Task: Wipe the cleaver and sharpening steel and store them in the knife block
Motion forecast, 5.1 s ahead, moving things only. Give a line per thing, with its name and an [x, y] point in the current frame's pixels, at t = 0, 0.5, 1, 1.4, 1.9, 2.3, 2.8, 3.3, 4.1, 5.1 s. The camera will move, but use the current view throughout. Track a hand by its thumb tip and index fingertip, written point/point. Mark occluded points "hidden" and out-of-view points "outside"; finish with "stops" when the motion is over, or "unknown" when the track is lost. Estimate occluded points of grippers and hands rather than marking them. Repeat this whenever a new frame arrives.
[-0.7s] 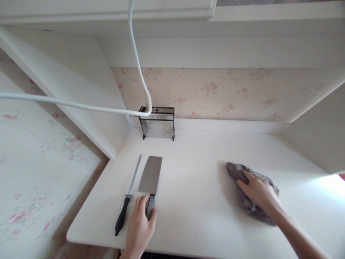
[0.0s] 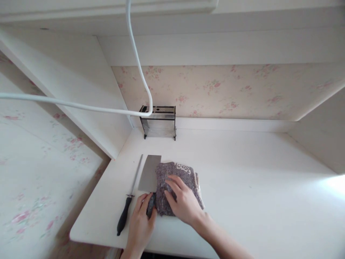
left hand: [152, 206]/[152, 195] [152, 204]/[152, 193] [180, 206]/[178, 214] [213, 220]/[204, 227] [213, 219]/[198, 225] [212, 218]/[198, 225] [213, 218]/[198, 226] stops
right hand: [169, 191]/[165, 181] [187, 199]/[185, 185] [193, 200]/[189, 193] [198, 196]/[207, 211] [193, 194]/[202, 210] stops

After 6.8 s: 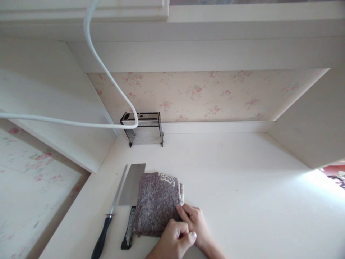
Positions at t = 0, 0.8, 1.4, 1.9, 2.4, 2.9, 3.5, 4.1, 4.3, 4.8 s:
left hand: [197, 232]/[183, 244] [197, 233]/[183, 244] [197, 232]/[183, 244] [198, 232]/[183, 244] [198, 232]/[183, 243] [197, 233]/[183, 243] [197, 233]/[182, 243] [197, 233]/[182, 243] [197, 232]/[182, 243] [150, 190]/[152, 190]
right hand: [177, 207]/[187, 221] [177, 206]/[186, 221] [177, 206]/[187, 221] [178, 206]/[187, 221] [177, 206]/[186, 221] [177, 206]/[187, 221] [177, 206]/[186, 221] [177, 206]/[186, 221] [177, 206]/[187, 220] [186, 183]/[182, 180]

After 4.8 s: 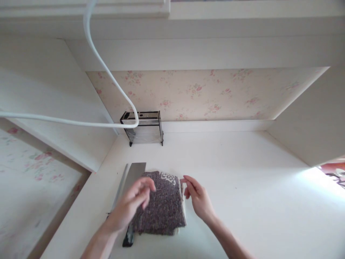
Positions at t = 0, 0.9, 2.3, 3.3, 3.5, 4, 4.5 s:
steel cleaver with dark handle: [133, 180] [133, 180] [133, 180] [133, 180] [128, 198] stops
grey-brown cloth: [161, 204] [161, 204] [161, 204] [161, 204] [159, 203] [173, 202] [195, 196]
metal knife block with black frame: [143, 129] [141, 129] [190, 128] stops
left hand: [151, 189]/[154, 189] [118, 120]/[126, 121] [173, 124]/[174, 119] [130, 221]/[130, 217] [133, 217]/[132, 213] [134, 214]/[132, 215] [134, 215]/[131, 220]
right hand: [186, 181]/[182, 178] [149, 131]/[154, 120] [207, 133]/[206, 120] [182, 198]/[178, 194] [172, 197]/[169, 196] [181, 197]/[175, 194] [202, 198]/[211, 182]

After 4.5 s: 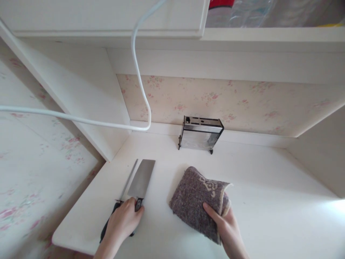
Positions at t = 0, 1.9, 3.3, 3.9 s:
steel cleaver with dark handle: [140, 189] [185, 191] [193, 193] [193, 214]
grey-brown cloth: [199, 201] [192, 209] [199, 211] [217, 198]
left hand: [140, 206]/[137, 209] [180, 238]/[185, 223] [172, 218]/[179, 245] [172, 220]/[178, 245]
right hand: [207, 203]/[217, 190] [188, 216]/[188, 207] [193, 217]/[193, 198] [211, 195]/[213, 186]

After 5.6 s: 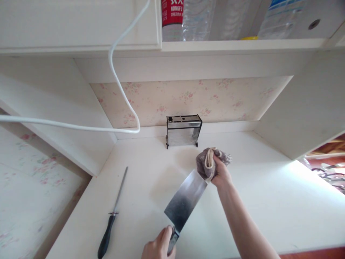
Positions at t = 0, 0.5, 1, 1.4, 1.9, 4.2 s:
steel cleaver with dark handle: [181, 206] [171, 191] [178, 191] [187, 186] [189, 178] [197, 106]
left hand: [173, 244]/[177, 228] [183, 218]/[178, 225] [189, 215]/[185, 224] [197, 210]/[194, 215] [187, 198]/[193, 198] unknown

